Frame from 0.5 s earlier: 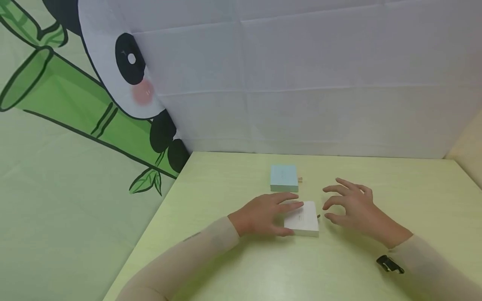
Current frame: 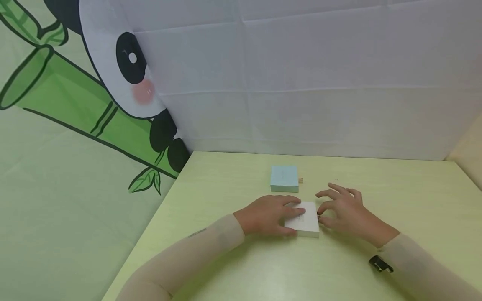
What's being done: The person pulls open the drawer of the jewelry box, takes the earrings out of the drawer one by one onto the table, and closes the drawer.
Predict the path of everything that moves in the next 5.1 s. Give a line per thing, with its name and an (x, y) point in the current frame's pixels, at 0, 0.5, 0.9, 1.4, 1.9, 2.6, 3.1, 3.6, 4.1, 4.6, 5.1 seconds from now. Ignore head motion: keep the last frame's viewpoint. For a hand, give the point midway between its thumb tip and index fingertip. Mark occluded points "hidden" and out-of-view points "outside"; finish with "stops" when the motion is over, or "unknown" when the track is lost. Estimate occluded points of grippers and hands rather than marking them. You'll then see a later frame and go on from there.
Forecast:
right hand: (311, 219) (313, 217) (314, 217) (314, 217) (316, 219) (317, 222) (317, 223) (320, 221) (323, 217) stops

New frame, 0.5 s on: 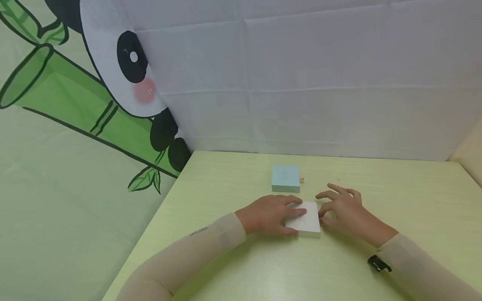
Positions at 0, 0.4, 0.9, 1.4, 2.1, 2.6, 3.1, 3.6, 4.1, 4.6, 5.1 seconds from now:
right hand: (312, 220) (313, 221) (314, 221) (315, 223) (316, 226) (317, 227) (319, 225) (323, 221) (325, 220) (324, 222) (323, 224)

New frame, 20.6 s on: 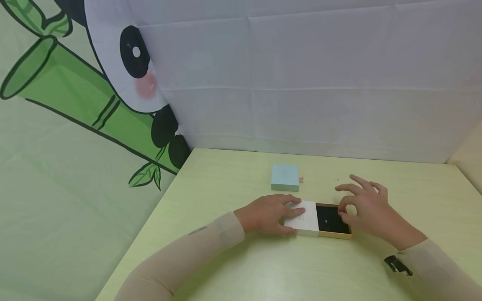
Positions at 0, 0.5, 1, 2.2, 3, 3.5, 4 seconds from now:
small silver earring: (339, 212) (339, 212) (341, 211) (342, 218) (347, 210) (352, 208) (351, 201)
right hand: (332, 216) (334, 215) (335, 215) (336, 222) (341, 215) (346, 211) (345, 205)

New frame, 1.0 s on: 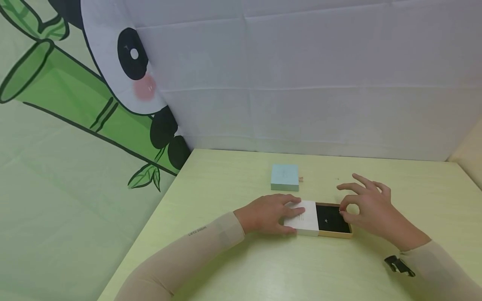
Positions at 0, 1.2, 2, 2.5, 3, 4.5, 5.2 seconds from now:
small silver earring: (340, 212) (341, 219) (347, 211) (352, 208) (350, 201) (357, 206) (356, 210)
right hand: (334, 215) (335, 222) (340, 215) (346, 211) (345, 205) (351, 208) (350, 211)

